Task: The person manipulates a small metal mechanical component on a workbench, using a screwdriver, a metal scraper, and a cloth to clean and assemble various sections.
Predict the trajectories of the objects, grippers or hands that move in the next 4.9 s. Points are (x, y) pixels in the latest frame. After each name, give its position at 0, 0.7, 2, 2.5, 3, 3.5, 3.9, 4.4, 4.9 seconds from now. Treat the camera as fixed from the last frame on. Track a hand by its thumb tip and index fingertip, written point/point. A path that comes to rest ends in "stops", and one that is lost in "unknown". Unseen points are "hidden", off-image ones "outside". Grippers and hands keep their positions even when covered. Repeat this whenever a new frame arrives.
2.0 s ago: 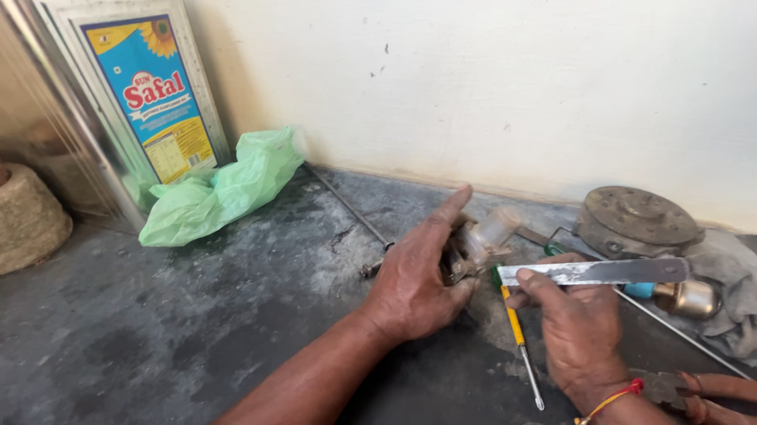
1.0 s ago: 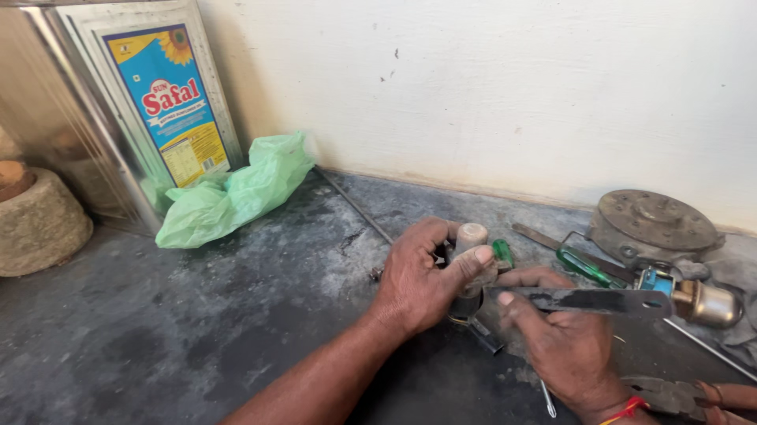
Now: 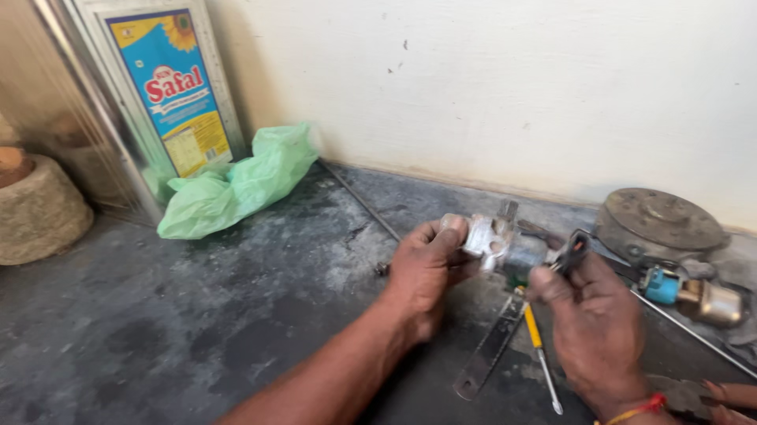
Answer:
metal solenoid valve with black cable connector: (503, 247) (515, 266) (496, 245) (492, 246) (493, 248) (495, 246) (484, 248) (497, 250) (492, 247)
left hand: (463, 221)/(467, 233) (505, 305)/(496, 247) (462, 233)/(475, 233) (459, 229)/(477, 239) (460, 229)/(476, 242) (460, 233)/(476, 239) (456, 229)/(467, 226) (469, 234)/(482, 222) (466, 232)/(475, 234)
right hand: (536, 272)/(538, 256) (552, 252)/(553, 225) (528, 283)/(538, 237) (541, 281)/(536, 240) (540, 278)/(534, 245) (537, 281)/(531, 241) (535, 282)/(527, 251) (533, 275)/(536, 254) (500, 280)/(520, 232)

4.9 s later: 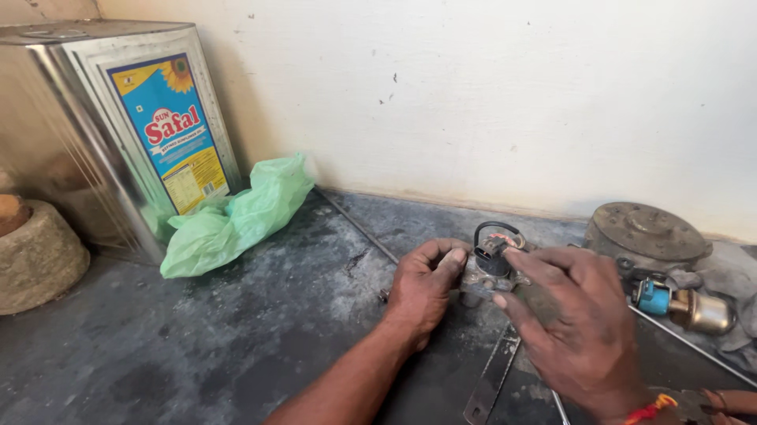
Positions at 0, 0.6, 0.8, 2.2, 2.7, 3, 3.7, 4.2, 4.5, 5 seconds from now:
metal solenoid valve with black cable connector: (490, 268) (486, 257) (490, 260) (488, 260) (482, 253) (484, 256) (490, 257) (487, 253) (485, 254) (476, 254)
left hand: (464, 253)/(472, 253) (463, 246)/(471, 248) (465, 247)/(472, 249) (465, 247)/(471, 247) (456, 242)/(465, 239) (451, 241)/(447, 241) (477, 264)/(452, 231) (497, 283)/(464, 240) (505, 293)/(453, 226) (501, 295)/(468, 234)
right hand: (499, 302)/(516, 255) (513, 216)/(501, 230) (504, 216)/(489, 223) (500, 225)/(493, 224) (534, 240)/(508, 227) (536, 248)/(518, 227) (519, 243)/(503, 236) (509, 274)/(500, 235) (511, 275)/(494, 245) (509, 296)/(536, 266)

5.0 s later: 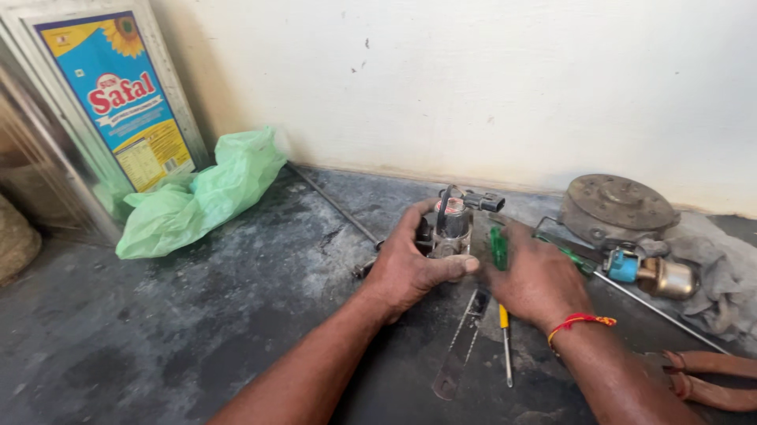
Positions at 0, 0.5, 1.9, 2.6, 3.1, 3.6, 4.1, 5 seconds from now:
screwdriver with green handle and yellow shaft: (503, 311) (591, 166) (467, 85) (447, 112) (534, 174) (506, 196) (532, 194) (508, 204)
left hand: (475, 267)/(442, 206) (469, 268)/(446, 210) (470, 272)/(452, 209) (467, 270)/(453, 210) (479, 268)/(449, 211) (488, 263)/(448, 211) (492, 271)/(443, 206) (496, 277)/(455, 208)
right hand: (484, 268)/(510, 237) (648, 91)/(614, 95) outside/(486, 16) outside/(483, 39) (508, 187)/(520, 191) (481, 217)/(495, 211) (510, 228)/(504, 202) (472, 230)/(490, 205)

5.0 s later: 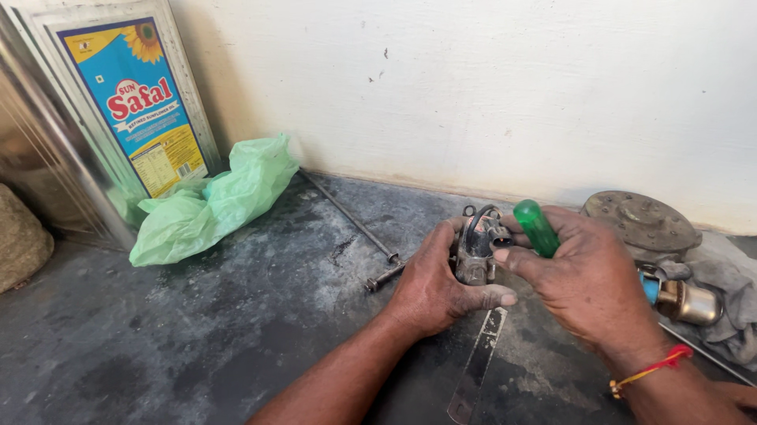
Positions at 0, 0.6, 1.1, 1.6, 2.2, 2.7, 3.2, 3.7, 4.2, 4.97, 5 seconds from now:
metal solenoid valve with black cable connector: (477, 248) (474, 250) (479, 253) (488, 255) (488, 262) (488, 260) (481, 250) stops
screwdriver with green handle and yellow shaft: (537, 230) (550, 242) (537, 266) (520, 265) stops
left hand: (517, 300)/(472, 226) (477, 297)/(470, 224) (485, 305)/(458, 235) (521, 299)/(472, 226) (515, 319)/(477, 230) (517, 319)/(478, 235) (504, 296)/(465, 224) (493, 282)/(471, 223) (493, 282)/(468, 225) (493, 285)/(473, 225) (492, 286)/(474, 227)
right hand: (492, 251)/(509, 225) (526, 266)/(534, 251) (524, 292)/(529, 267) (504, 284)/(503, 265) (504, 284)/(505, 284) (506, 283)/(501, 267) (480, 275)/(494, 244) (488, 281)/(501, 246) (521, 253)/(516, 220) (507, 245)/(515, 234) (510, 244)/(515, 235)

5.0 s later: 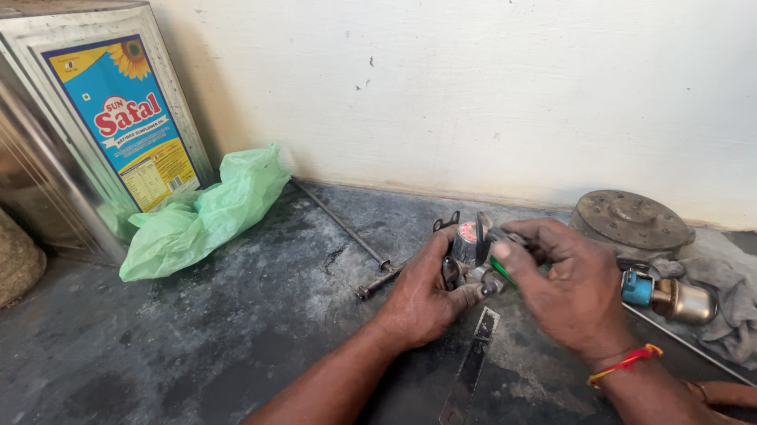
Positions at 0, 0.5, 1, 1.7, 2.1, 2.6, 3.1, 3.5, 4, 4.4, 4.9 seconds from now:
screwdriver with green handle and yellow shaft: (500, 269) (500, 269) (500, 269) (509, 270) (636, 154) (522, 139) (501, 161) (502, 165) (499, 135) (499, 136) (506, 125)
left hand: (484, 291)/(465, 231) (480, 291)/(470, 235) (482, 292)/(468, 231) (479, 258)/(473, 236) (474, 256)/(469, 236) (476, 254)/(472, 233) (478, 257)/(473, 233) stops
right hand: (501, 248)/(507, 239) (515, 239)/(513, 218) (474, 263)/(475, 229) (511, 281)/(529, 271) (607, 164)/(615, 161) outside outside/(538, 14) (558, 5)/(532, 33) (523, 38)/(498, 60) (498, 44)/(494, 54) unknown

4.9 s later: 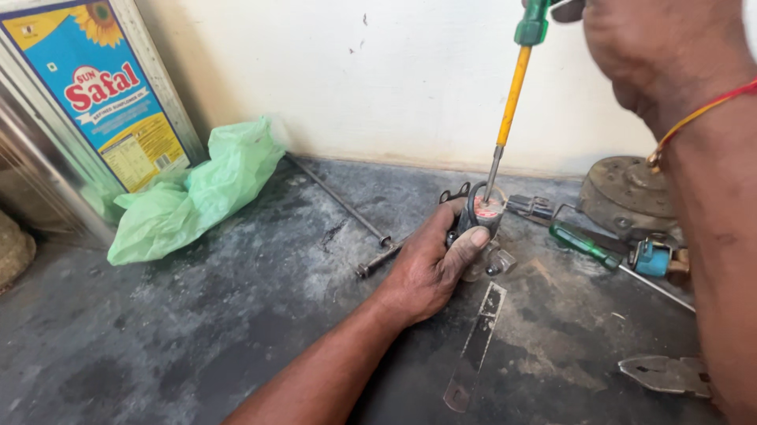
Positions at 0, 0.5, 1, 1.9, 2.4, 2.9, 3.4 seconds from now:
screwdriver with green handle and yellow shaft: (513, 76) (518, 71) (514, 73) (508, 88) (510, 79) (501, 86) (503, 113)
left hand: (485, 232)/(482, 202) (489, 234)/(480, 206) (510, 231)/(479, 224) (517, 248)/(487, 232) (504, 237)/(487, 221) (502, 242)/(489, 222) (508, 242)/(489, 219)

